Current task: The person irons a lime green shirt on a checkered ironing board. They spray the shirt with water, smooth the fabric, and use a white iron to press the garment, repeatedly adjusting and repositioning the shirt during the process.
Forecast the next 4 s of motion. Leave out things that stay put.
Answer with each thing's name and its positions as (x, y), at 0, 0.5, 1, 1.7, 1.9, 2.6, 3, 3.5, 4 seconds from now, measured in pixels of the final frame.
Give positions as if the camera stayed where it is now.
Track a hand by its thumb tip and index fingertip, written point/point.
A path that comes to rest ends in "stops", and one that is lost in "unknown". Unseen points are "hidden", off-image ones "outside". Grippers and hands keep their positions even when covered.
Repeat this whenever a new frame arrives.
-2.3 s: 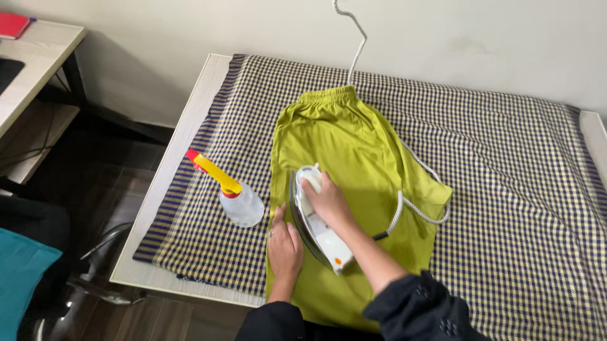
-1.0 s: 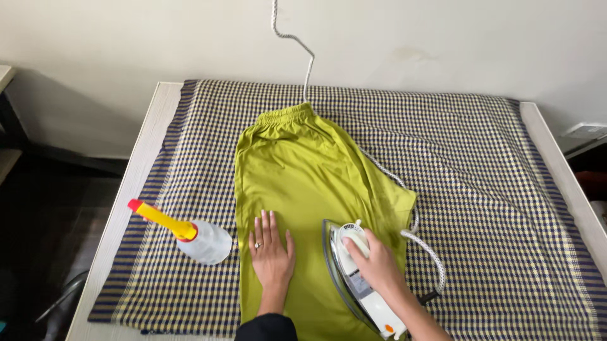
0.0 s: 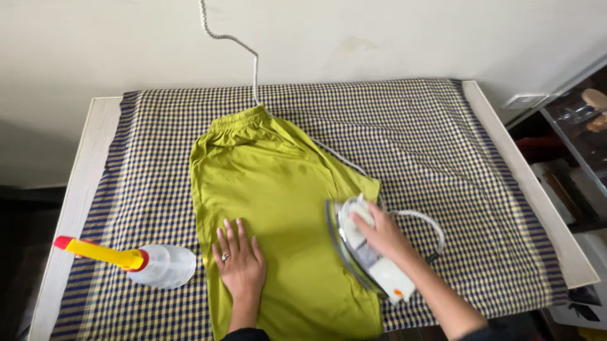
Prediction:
white clothes iron: (368, 251) (374, 273) (361, 211) (373, 238) (367, 211) (341, 203) (305, 169) (354, 197) (360, 231)
left hand: (254, 239)/(237, 220) (246, 241)/(234, 222) (247, 241)/(243, 219) (317, 230)/(311, 213) (316, 229)/(310, 212) (299, 218)/(288, 203) (278, 213)/(271, 199) (276, 212)/(268, 199) (280, 202)/(269, 190)
right hand: (353, 216)/(356, 209) (363, 231)/(375, 222) (352, 168)/(361, 173) (370, 195)/(380, 196) (361, 170)/(373, 173) (324, 166)/(333, 163) (285, 132)/(297, 131) (341, 157)/(352, 159) (342, 196)/(351, 186)

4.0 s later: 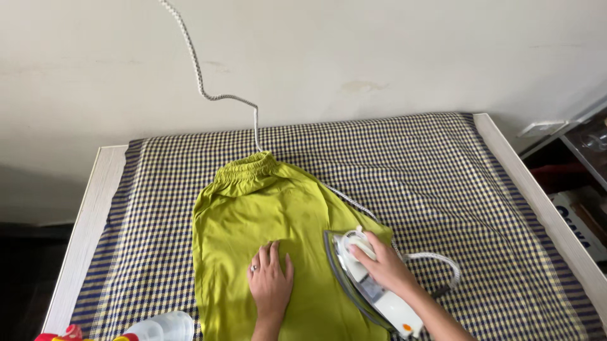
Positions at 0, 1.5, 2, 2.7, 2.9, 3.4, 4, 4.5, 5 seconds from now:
white clothes iron: (372, 286) (283, 277) (256, 242) (381, 320) (412, 328) (458, 300) (460, 294) (484, 306) (484, 306)
lime green garment: (283, 254) (283, 254) (283, 254) (283, 254) (283, 254) (283, 254) (283, 254) (283, 254) (271, 299)
left hand: (285, 256)/(273, 242) (232, 271)/(211, 256) (232, 264)/(212, 251) (289, 300)/(270, 279) (314, 324)/(298, 298) (309, 338)/(295, 312) (345, 338)/(331, 313) outside outside
right hand: (350, 248)/(359, 235) (249, 249)/(260, 239) (222, 210)/(240, 200) (363, 283)/(378, 271) (397, 294)/(402, 288) (450, 267)/(460, 243) (446, 264)/(442, 237) (396, 336)/(406, 308) outside

